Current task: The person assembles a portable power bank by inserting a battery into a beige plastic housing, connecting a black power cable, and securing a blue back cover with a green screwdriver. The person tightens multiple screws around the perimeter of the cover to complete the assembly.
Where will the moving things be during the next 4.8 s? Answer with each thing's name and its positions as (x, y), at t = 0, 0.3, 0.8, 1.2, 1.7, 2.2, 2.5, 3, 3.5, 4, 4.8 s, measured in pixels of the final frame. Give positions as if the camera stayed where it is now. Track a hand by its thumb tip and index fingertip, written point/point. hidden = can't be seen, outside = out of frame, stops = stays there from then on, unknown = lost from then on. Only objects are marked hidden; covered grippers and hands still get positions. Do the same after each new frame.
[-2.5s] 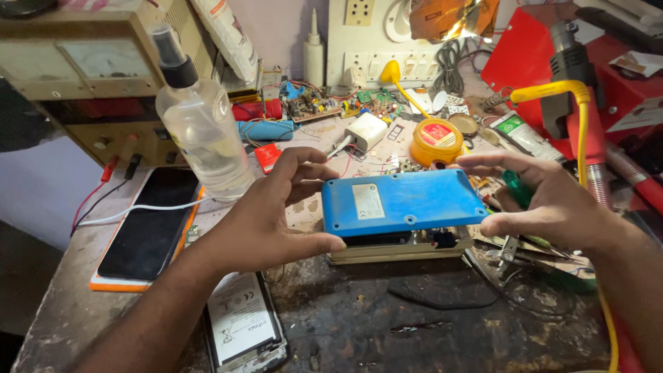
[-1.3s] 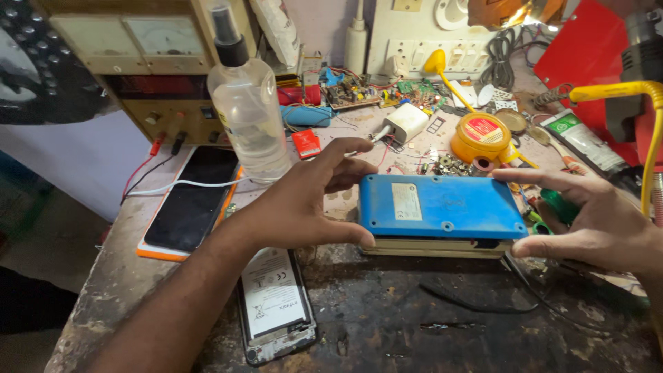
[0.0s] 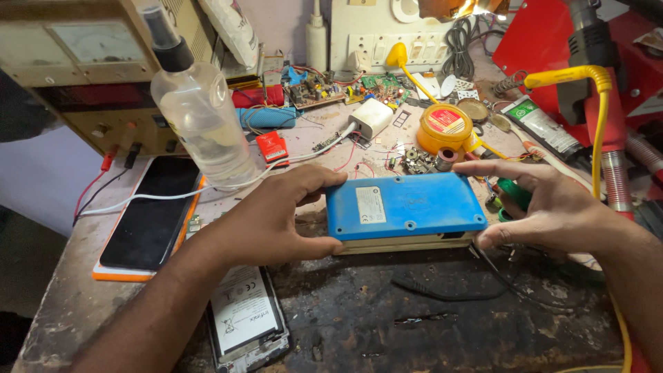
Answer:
green screwdriver: (512, 194) (509, 195) (507, 198) (507, 197) (520, 175) (477, 169) (451, 190) (439, 195) (442, 197) (422, 194) (438, 187)
left hand: (336, 248)/(344, 178) (339, 252)/(347, 176) (399, 250)/(375, 171) (407, 266)/(386, 172) (401, 248)/(382, 175) (405, 263)/(381, 174) (405, 261)/(386, 175) (394, 260)/(384, 169) (389, 260)/(387, 167) (408, 263)/(390, 172) (400, 259)/(385, 164)
right hand: (479, 248)/(455, 172) (475, 248)/(449, 174) (474, 251)/(453, 180) (468, 247)/(446, 178) (490, 186)/(479, 167) (492, 174)/(487, 137) (457, 190)/(458, 140) (446, 197)/(445, 149) (433, 212)/(428, 150) (425, 206)/(400, 148) (435, 208)/(421, 137)

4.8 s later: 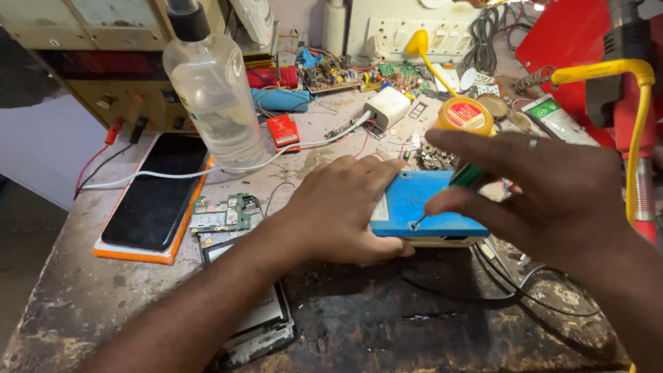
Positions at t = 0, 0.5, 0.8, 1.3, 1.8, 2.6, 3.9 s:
green screwdriver: (456, 183) (451, 174) (445, 169) (441, 176) (438, 176) (447, 188) (440, 199)
left hand: (407, 254)/(399, 156) (398, 243)/(394, 165) (396, 235)/(391, 166) (399, 232)/(389, 159) (398, 229)/(390, 158) (399, 243)/(390, 159) (396, 242)/(393, 161)
right hand: (450, 205)/(443, 130) (449, 190)/(447, 115) (444, 182)/(437, 106) (441, 186)/(428, 119) (436, 187)/(423, 130) (442, 202)/(441, 149) (442, 207)/(411, 151)

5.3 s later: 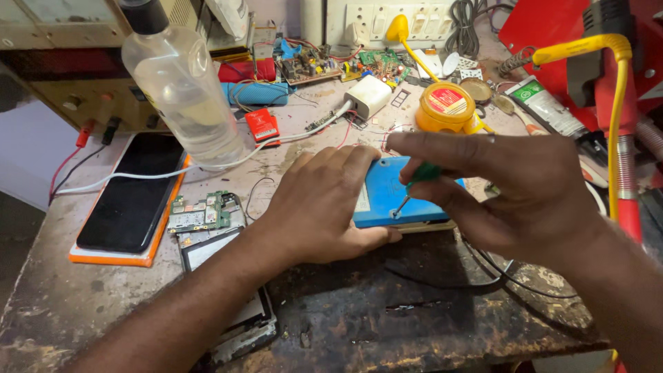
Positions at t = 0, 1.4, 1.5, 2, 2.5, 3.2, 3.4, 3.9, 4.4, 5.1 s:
green screwdriver: (417, 180) (461, 186) (457, 185) (455, 191) (452, 190) (456, 190) (465, 172) (513, 110) (481, 118) (477, 127)
left hand: (393, 237)/(372, 157) (386, 237)/(369, 156) (387, 239)/(369, 151) (384, 241)/(371, 157) (389, 277)/(367, 153) (366, 171)/(363, 159) (403, 247)/(370, 146) (400, 239)/(375, 160) (394, 242)/(373, 169) (396, 253)/(369, 168)
right hand: (418, 190)/(399, 135) (415, 245)/(417, 151) (414, 243)/(417, 152) (410, 238)/(418, 153) (411, 240)/(415, 151) (410, 247)/(412, 148) (439, 202)/(438, 127) (498, 118)/(544, 45) (487, 124)/(481, 68) (470, 123)/(479, 53)

